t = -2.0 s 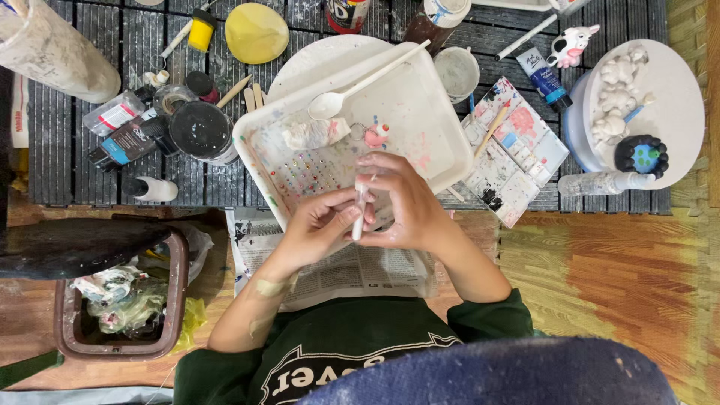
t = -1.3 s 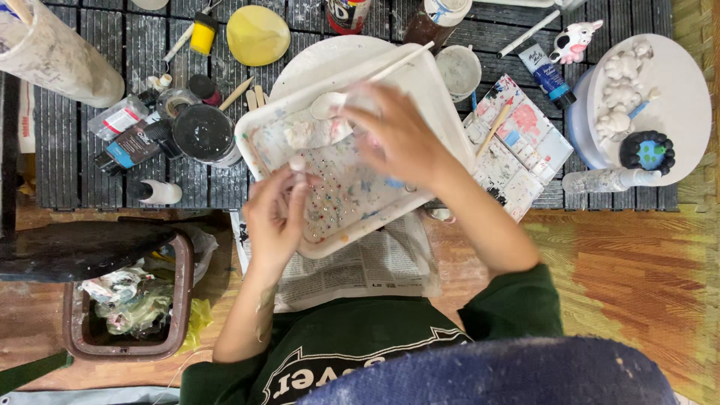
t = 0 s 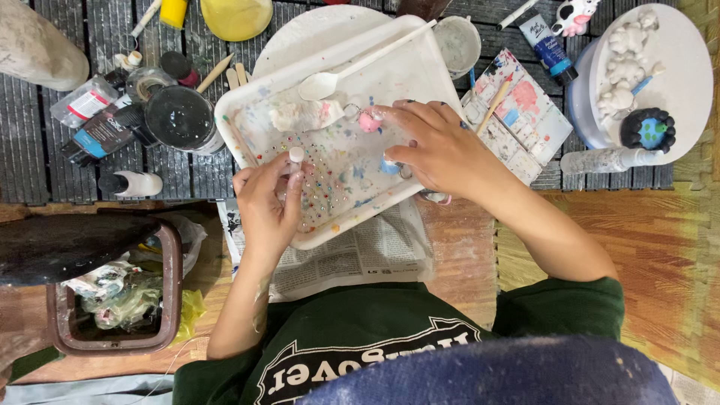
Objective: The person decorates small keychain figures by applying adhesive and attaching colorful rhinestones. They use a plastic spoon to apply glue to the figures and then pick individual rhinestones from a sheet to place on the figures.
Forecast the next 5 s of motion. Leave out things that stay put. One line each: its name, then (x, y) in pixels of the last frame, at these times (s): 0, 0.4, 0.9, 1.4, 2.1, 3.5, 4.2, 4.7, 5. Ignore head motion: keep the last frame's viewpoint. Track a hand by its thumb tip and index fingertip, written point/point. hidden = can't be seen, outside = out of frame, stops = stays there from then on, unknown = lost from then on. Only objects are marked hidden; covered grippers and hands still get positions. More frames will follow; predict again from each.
white plastic tray: (340, 128) (340, 128) (340, 128) (340, 128) (378, 118) (382, 97) stops
slim white glue tube: (296, 159) (295, 158) (296, 158) (295, 156) (300, 184) (312, 183) stops
left hand: (298, 176)/(292, 156) (297, 176)/(292, 157) (297, 174)/(291, 156) (298, 172)/(292, 154) (307, 185)/(303, 168) (338, 183)/(320, 190) stops
right hand: (408, 159)/(395, 157) (409, 158)/(391, 154) (408, 162)/(391, 157) (409, 152)/(397, 147) (465, 111)/(459, 100) (401, 141)/(400, 122) (415, 128)/(409, 85) (414, 128)/(418, 83) (414, 124)/(416, 79)

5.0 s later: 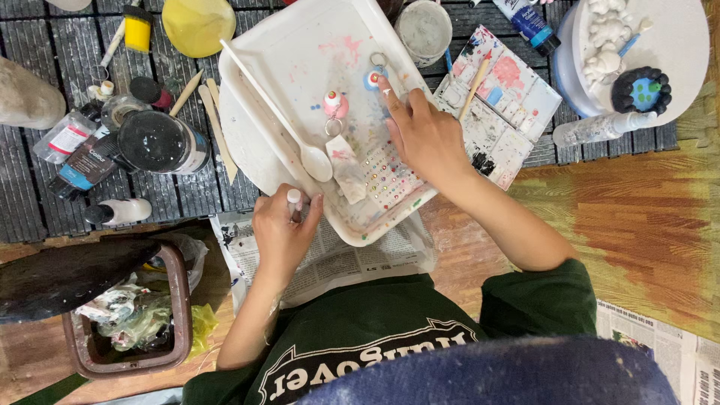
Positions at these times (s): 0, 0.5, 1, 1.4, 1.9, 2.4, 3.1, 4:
long white plastic spoon: (279, 115) (279, 115) (279, 115) (279, 115) (279, 115) (279, 115) (279, 115) (310, 92)
slim white glue tube: (295, 199) (295, 200) (292, 201) (289, 201) (287, 203) (288, 202) (266, 197) (264, 180)
left hand: (320, 195)/(302, 207) (321, 196)/(302, 207) (317, 196)/(300, 206) (314, 195)/(296, 205) (309, 193)/(293, 203) (309, 194)/(294, 202) (294, 191)/(279, 201) (277, 180)/(288, 185)
right hand: (389, 123)/(383, 79) (388, 125)/(385, 77) (421, 110)/(388, 103) (400, 110)/(384, 87) (405, 102)/(384, 90) (408, 109)/(383, 93) (296, 117)/(305, 95) (314, 85)/(313, 52)

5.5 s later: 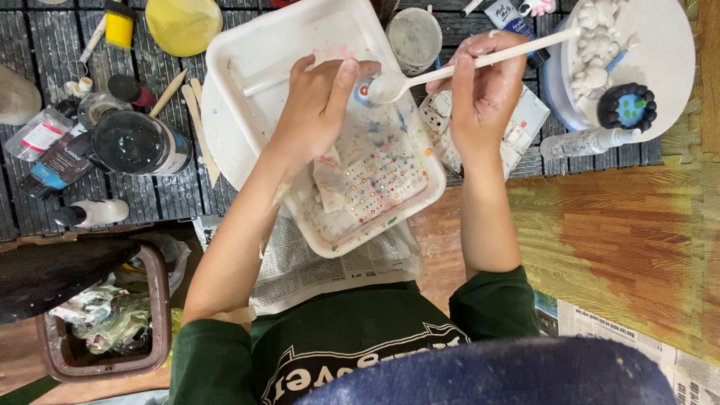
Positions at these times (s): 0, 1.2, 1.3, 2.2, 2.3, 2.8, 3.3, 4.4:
left hand: (348, 60)/(374, 75) (346, 71)/(370, 68) (346, 72)/(369, 70) (344, 79)/(360, 74) (345, 81)/(360, 74) (333, 102)/(343, 82) (342, 91)/(351, 73) (329, 104)/(338, 86)
right hand: (463, 55)/(479, 47) (451, 57)/(465, 43) (451, 56)/(464, 42) (450, 50)/(468, 42) (449, 48)/(465, 40) (453, 53)/(469, 45) (460, 57)/(474, 52) (462, 44)/(473, 41)

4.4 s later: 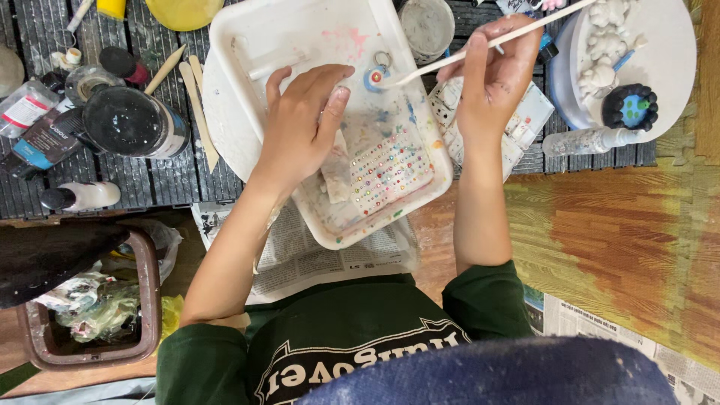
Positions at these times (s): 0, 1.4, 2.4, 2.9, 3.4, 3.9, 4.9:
white plastic tray: (331, 113) (337, 119) (316, 123) (322, 124) (340, 119) (337, 109) (337, 96)
long white plastic spoon: (481, 47) (493, 145) (451, 118) (487, 117) (496, 131) (498, 139) (479, 152)
left hand: (341, 92)/(350, 74) (279, 193)/(260, 150) (266, 184)/(254, 151) (271, 194)/(245, 160) (260, 183)/(245, 150) (267, 180)/(261, 159) (312, 188)/(307, 170)
right hand: (479, 38)/(491, 35) (508, 142)/(536, 122) (467, 116)/(493, 103) (516, 122)/(532, 115) (527, 135)/(535, 128) (528, 141)/(537, 134) (508, 148)/(516, 142)

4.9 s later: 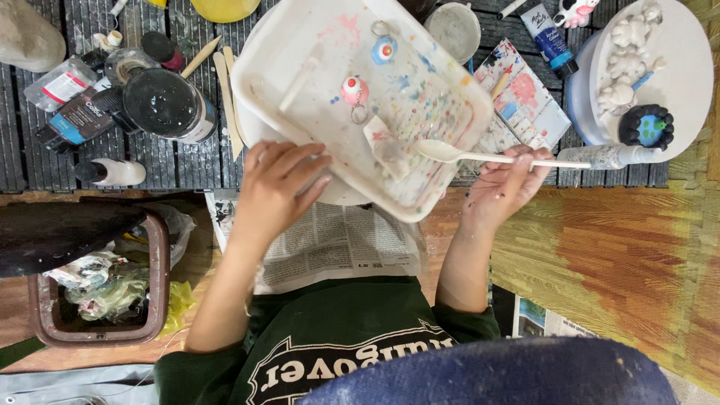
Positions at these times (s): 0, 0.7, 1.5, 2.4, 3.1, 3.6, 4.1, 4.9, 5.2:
white plastic tray: (362, 92) (338, 114) (332, 119) stops
long white plastic spoon: (497, 159) (522, 164) (502, 153) (486, 136) (452, 78) (444, 62) (456, 68) (458, 109) (441, 125)
pink keychain figure: (354, 90) (354, 90) (354, 90) (362, 105) (355, 101) (358, 84) (357, 95) (345, 100) (347, 108)
left hand: (331, 180)/(328, 161) (293, 181)/(284, 153) (275, 176)/(281, 150) (355, 129)/(352, 95) (328, 125)/(326, 107) (341, 130)/(340, 115) (345, 126)/(343, 107) (333, 79)/(329, 73) (310, 101)/(305, 91)
right hand: (527, 156)/(536, 151) (550, 166)/(563, 163) (531, 155)/(537, 148) (514, 136)/(519, 130) (478, 110)/(488, 105) (474, 107)/(491, 100) (488, 113)/(497, 107) (484, 141)/(492, 133) (456, 153)/(465, 152)

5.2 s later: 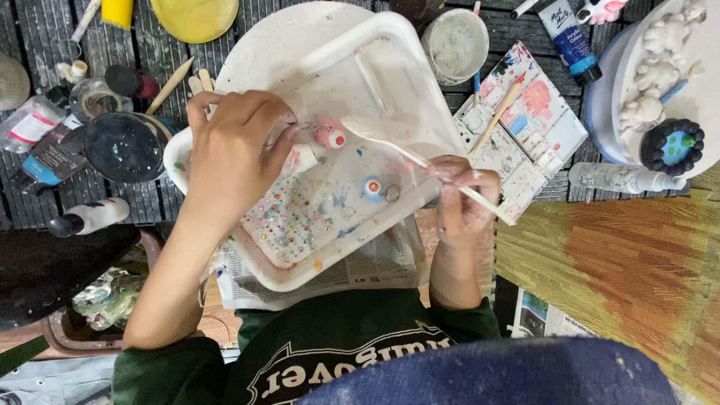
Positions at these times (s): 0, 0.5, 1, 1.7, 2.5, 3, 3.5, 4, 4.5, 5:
long white plastic spoon: (425, 164) (460, 157) (449, 164) (431, 162) stops
clear rhinestone sheet: (285, 220) (285, 220) (285, 220) (285, 220) (288, 208) (258, 189) (264, 191) (280, 185) stops
left hand: (290, 133)/(282, 124) (290, 133)/(284, 120) (255, 206)/(243, 189) (231, 223)/(222, 219) (276, 216)/(238, 182) (210, 198)/(200, 186) (243, 213)/(215, 190) (244, 209)/(223, 188) (257, 216)/(228, 186) (269, 220)/(236, 183)
right hand: (447, 176)/(456, 176) (497, 163)/(498, 160) (492, 165)/(483, 147) (523, 204)/(565, 213) (352, 222)/(357, 220) (354, 221)/(358, 218) (337, 223)/(348, 208) (343, 203)/(354, 172) (348, 201)/(362, 179) (346, 202)/(364, 181)

